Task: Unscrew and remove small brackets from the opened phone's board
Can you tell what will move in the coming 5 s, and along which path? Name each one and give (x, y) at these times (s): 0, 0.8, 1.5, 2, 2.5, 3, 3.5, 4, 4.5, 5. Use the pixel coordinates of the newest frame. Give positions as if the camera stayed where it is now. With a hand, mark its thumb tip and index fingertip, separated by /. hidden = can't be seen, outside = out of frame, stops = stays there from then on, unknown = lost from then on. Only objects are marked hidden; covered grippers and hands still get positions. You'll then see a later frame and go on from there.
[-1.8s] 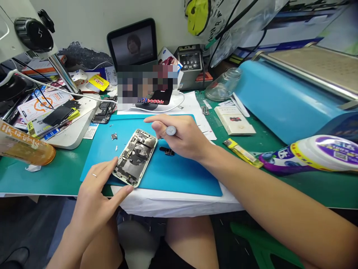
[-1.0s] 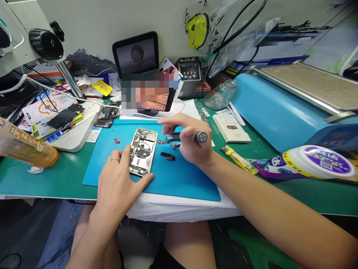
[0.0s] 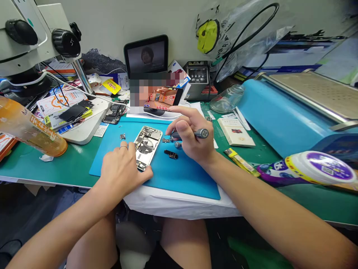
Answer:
gray precision screwdriver: (192, 134) (195, 130) (181, 132) (168, 140) (153, 154) (150, 160) (156, 147) (165, 157) (177, 137) (181, 135)
left hand: (146, 163)/(134, 155) (145, 168)/(130, 138) (137, 164)/(137, 150) (138, 170)/(138, 152) (136, 168)/(134, 150) (135, 167)/(135, 150) (136, 167)/(135, 150) (135, 164)/(134, 148) stops
right hand: (179, 123)/(168, 111) (176, 122)/(165, 117) (175, 140)/(173, 140) (156, 143)/(159, 148) (152, 151)/(153, 153) (149, 157)/(154, 159) (150, 146)/(147, 145) (152, 149)/(153, 152) (164, 133)/(166, 136) (181, 137)/(173, 136)

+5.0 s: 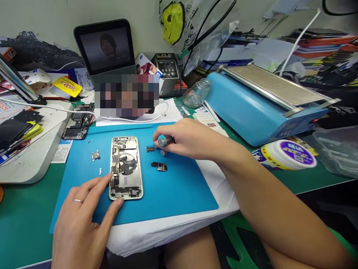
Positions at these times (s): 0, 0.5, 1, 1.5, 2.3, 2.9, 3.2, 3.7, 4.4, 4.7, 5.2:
gray precision screwdriver: (164, 143) (161, 152) (157, 206) (152, 205) (156, 189) (163, 202) (161, 202) (156, 190) (157, 213) stops
left hand: (117, 196)/(112, 174) (121, 197)/(110, 171) (123, 199)/(113, 179) (120, 202)/(114, 183) (119, 208)/(115, 185) (124, 210)/(115, 183) (123, 207)/(115, 183) (126, 207)/(116, 182) (122, 205)/(116, 183) (122, 204)/(117, 183) (119, 206)/(114, 183)
right hand: (164, 145)/(156, 144) (152, 152)/(146, 149) (140, 203)/(130, 187) (137, 202)/(130, 188) (142, 181)/(131, 176) (150, 222)/(143, 196) (151, 224)/(135, 194) (141, 189)/(140, 182) (141, 194)/(137, 204) (142, 194)/(138, 204) (147, 197)/(124, 199)

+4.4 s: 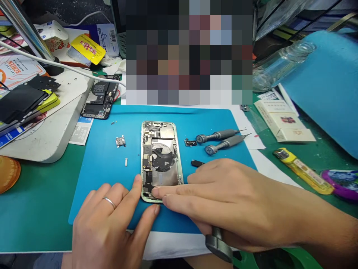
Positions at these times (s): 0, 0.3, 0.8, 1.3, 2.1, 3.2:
gray precision screwdriver: (218, 241) (216, 240) (207, 231) (205, 231) (206, 232) (199, 229)
right hand: (187, 205)/(175, 212) (189, 205)/(177, 214) (190, 207)/(156, 202) (189, 206)/(164, 207) (182, 208)/(153, 202) (171, 212)/(147, 201)

